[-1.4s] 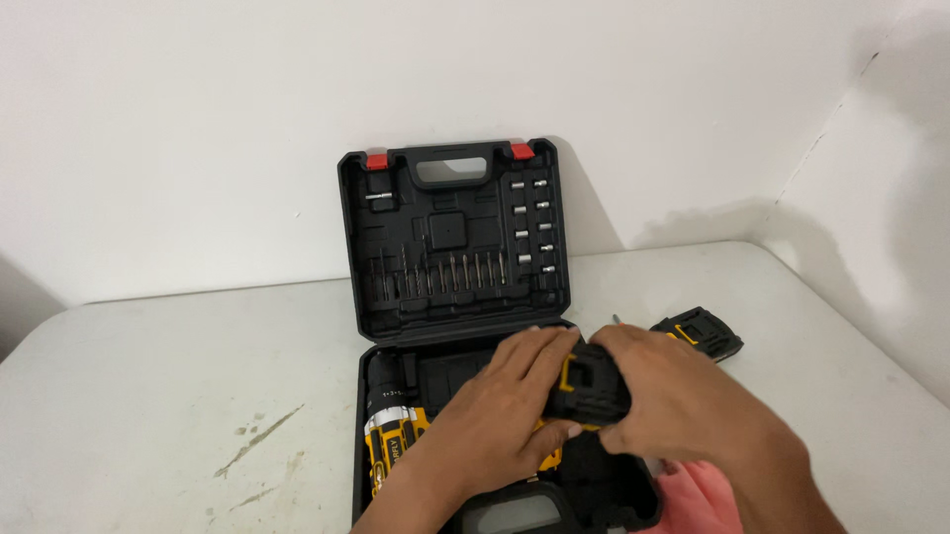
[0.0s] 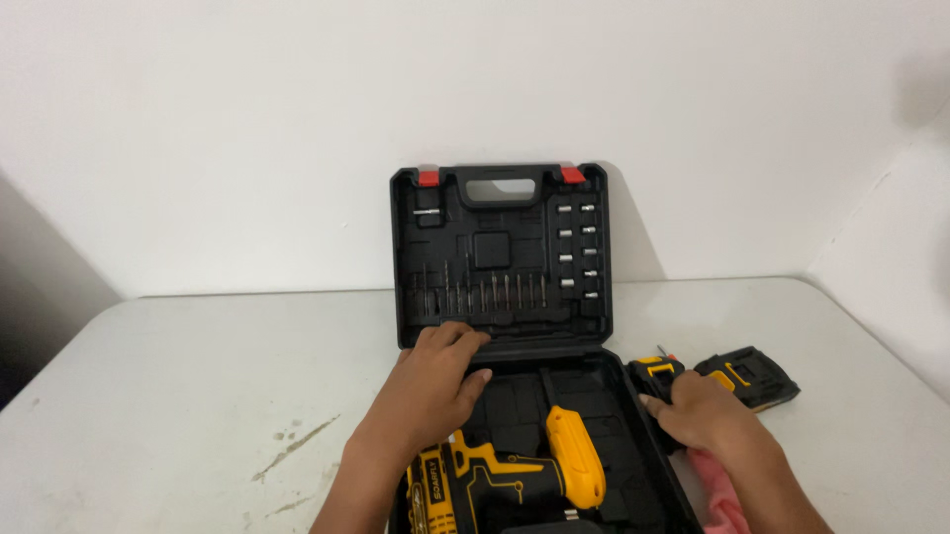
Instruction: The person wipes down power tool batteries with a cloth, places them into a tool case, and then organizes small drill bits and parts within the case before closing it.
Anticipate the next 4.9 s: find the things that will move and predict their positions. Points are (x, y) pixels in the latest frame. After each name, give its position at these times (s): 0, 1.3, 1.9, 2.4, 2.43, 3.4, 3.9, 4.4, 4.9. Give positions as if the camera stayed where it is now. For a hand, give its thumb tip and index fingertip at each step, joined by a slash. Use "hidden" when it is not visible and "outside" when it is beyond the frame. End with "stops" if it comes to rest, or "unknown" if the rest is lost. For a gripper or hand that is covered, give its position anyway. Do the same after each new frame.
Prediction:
left hand: (487, 376)/(484, 340) (480, 388)/(469, 374) stops
right hand: (643, 401)/(685, 407) (535, 275)/(545, 270) (538, 282)/(548, 278) (548, 266)/(532, 263) (543, 265)/(532, 263) (524, 262)/(527, 271) (533, 257)/(531, 266) (502, 266)/(507, 277) (526, 266)/(514, 278)

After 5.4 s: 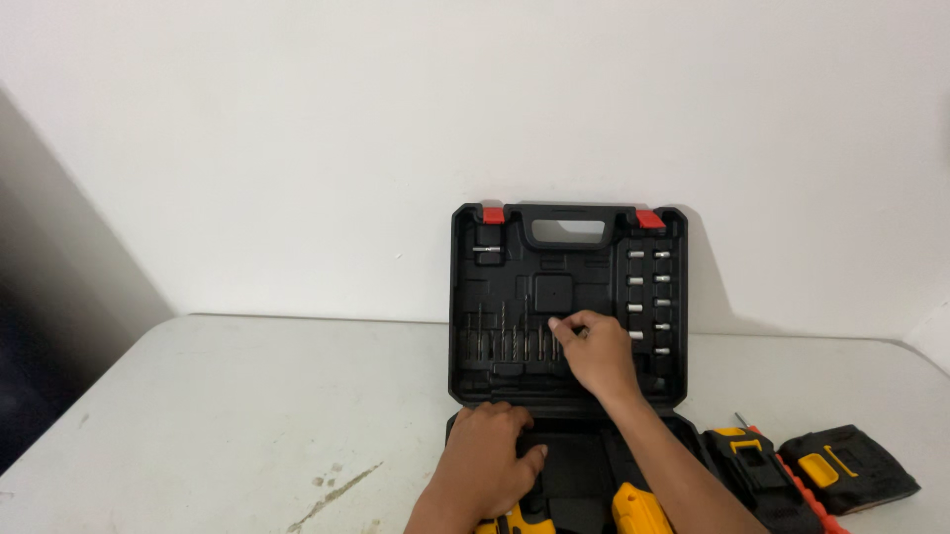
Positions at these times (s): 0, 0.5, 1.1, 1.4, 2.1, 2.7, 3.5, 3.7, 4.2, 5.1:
bunch of screwdriver bits: (570, 332) (566, 330) (566, 326) (557, 322) (701, 392) outside outside outside hidden hidden
right hand: (554, 321)/(562, 330) (553, 328)/(560, 329) (544, 317)/(549, 325) (534, 318)/(545, 331) (684, 351)/(684, 378) (823, 529)/outside outside (857, 533)/outside outside (821, 523)/(801, 504)

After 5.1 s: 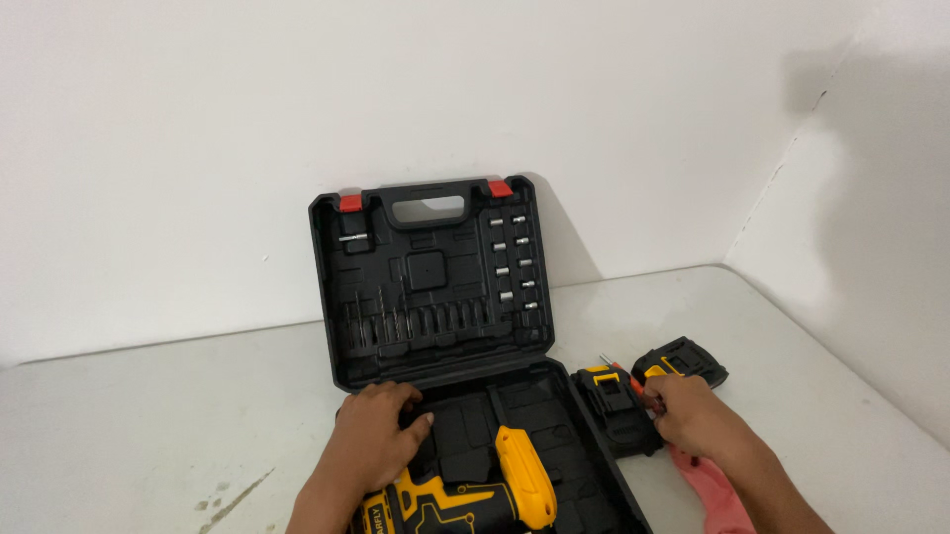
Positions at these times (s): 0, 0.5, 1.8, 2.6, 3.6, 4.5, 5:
bunch of thin twist drill bits: (378, 319) (378, 319) (378, 319) (400, 298) (389, 286) (357, 312) (491, 340)
orange flexible extension shaft: (638, 389) (652, 404) stops
left hand: (428, 421)/(415, 406) (427, 421)/(413, 406) (431, 419)/(419, 403) (433, 419)/(416, 405) (431, 420)/(416, 408) (433, 417)/(415, 403) (444, 415)/(437, 390)
right hand: (666, 420)/(652, 409) (662, 423)/(657, 400) (450, 333)/(449, 312) (404, 284)/(412, 294) (397, 258)/(398, 269) (356, 292)/(366, 307) (504, 321)/(506, 337)

